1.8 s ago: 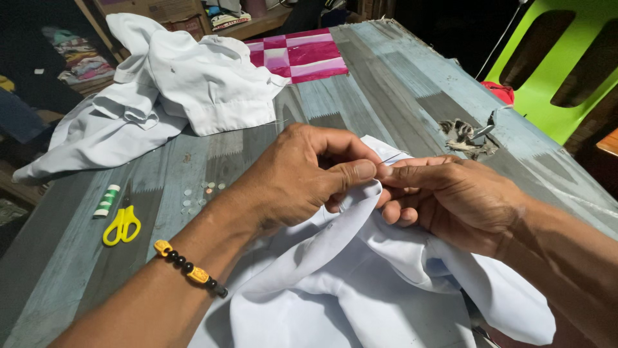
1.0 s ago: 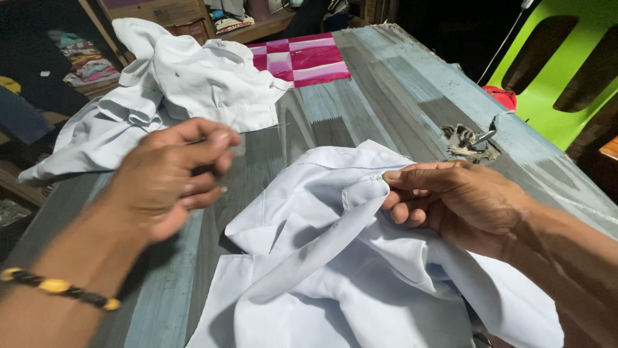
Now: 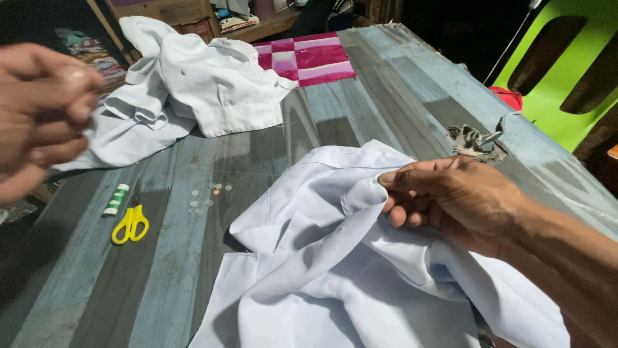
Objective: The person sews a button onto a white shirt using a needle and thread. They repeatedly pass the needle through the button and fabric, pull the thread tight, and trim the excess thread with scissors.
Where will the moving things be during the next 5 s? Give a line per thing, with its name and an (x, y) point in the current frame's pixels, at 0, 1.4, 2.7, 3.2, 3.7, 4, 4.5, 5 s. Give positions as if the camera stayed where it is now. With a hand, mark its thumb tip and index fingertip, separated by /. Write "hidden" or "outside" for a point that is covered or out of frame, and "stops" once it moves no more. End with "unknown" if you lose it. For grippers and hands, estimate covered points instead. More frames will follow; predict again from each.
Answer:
yellow-handled scissors: (132, 213) (132, 213) (132, 213) (132, 213) (137, 221) (159, 203) (312, 201) (330, 187)
sewing needle with thread: (96, 77) (362, 165) hidden hidden hidden hidden hidden hidden
left hand: (81, 72)/(95, 78) (345, 163)/(345, 178) (308, 129)/(326, 149) (227, 186)/(223, 201) (137, 233)/(115, 226) (152, 226)/(153, 215) (289, 218)/(307, 195) (305, 199)/(313, 183)
right hand: (395, 171)/(381, 191) (382, 184)/(377, 191) (361, 148)/(353, 163) (376, 108)/(362, 126) (382, 105)/(368, 129) (387, 92)/(374, 116) (395, 87)/(381, 103) (398, 83)/(382, 102)

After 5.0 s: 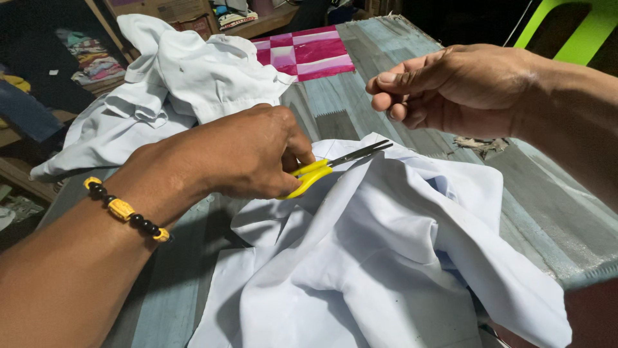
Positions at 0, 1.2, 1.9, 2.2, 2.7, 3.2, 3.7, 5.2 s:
yellow-handled scissors: (323, 167) hidden hidden (154, 237) stops
sewing needle with thread: hidden hidden hidden hidden (148, 141) (244, 128) (206, 102) (260, 109)
left hand: (302, 187)/(311, 171) (237, 215)/(239, 202) (210, 162)/(210, 146) (100, 143)/(136, 121) (122, 125)/(134, 135) (235, 125)/(251, 146) (199, 97)/(214, 119) (262, 111)/(264, 132)
right hand: (397, 67)/(380, 87) (389, 70)/(383, 88) (394, 87)/(394, 109) (378, 106)/(381, 130) (331, 125)/(333, 142) (318, 124)/(320, 146) (334, 107)/(328, 129) (311, 161)/(318, 159)

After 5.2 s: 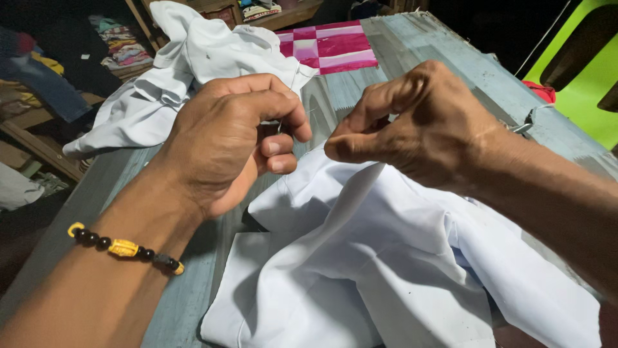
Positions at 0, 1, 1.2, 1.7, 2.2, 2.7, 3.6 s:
sewing needle with thread: (288, 99) (289, 85) (289, 84) (249, 77) (248, 103) (228, 99) (189, 169)
left hand: (290, 102)/(290, 122) (285, 89)/(289, 116) (283, 93)/(287, 118) (244, 84)/(242, 95) (243, 93)/(243, 114) (224, 90)/(224, 110) (188, 164)/(193, 178)
right hand: (334, 154)/(342, 153) (352, 136)/(367, 135) (358, 139)/(369, 137) (356, 142)/(361, 138) (367, 120)/(407, 122) (358, 129)/(395, 124) (292, 162)/(291, 151)

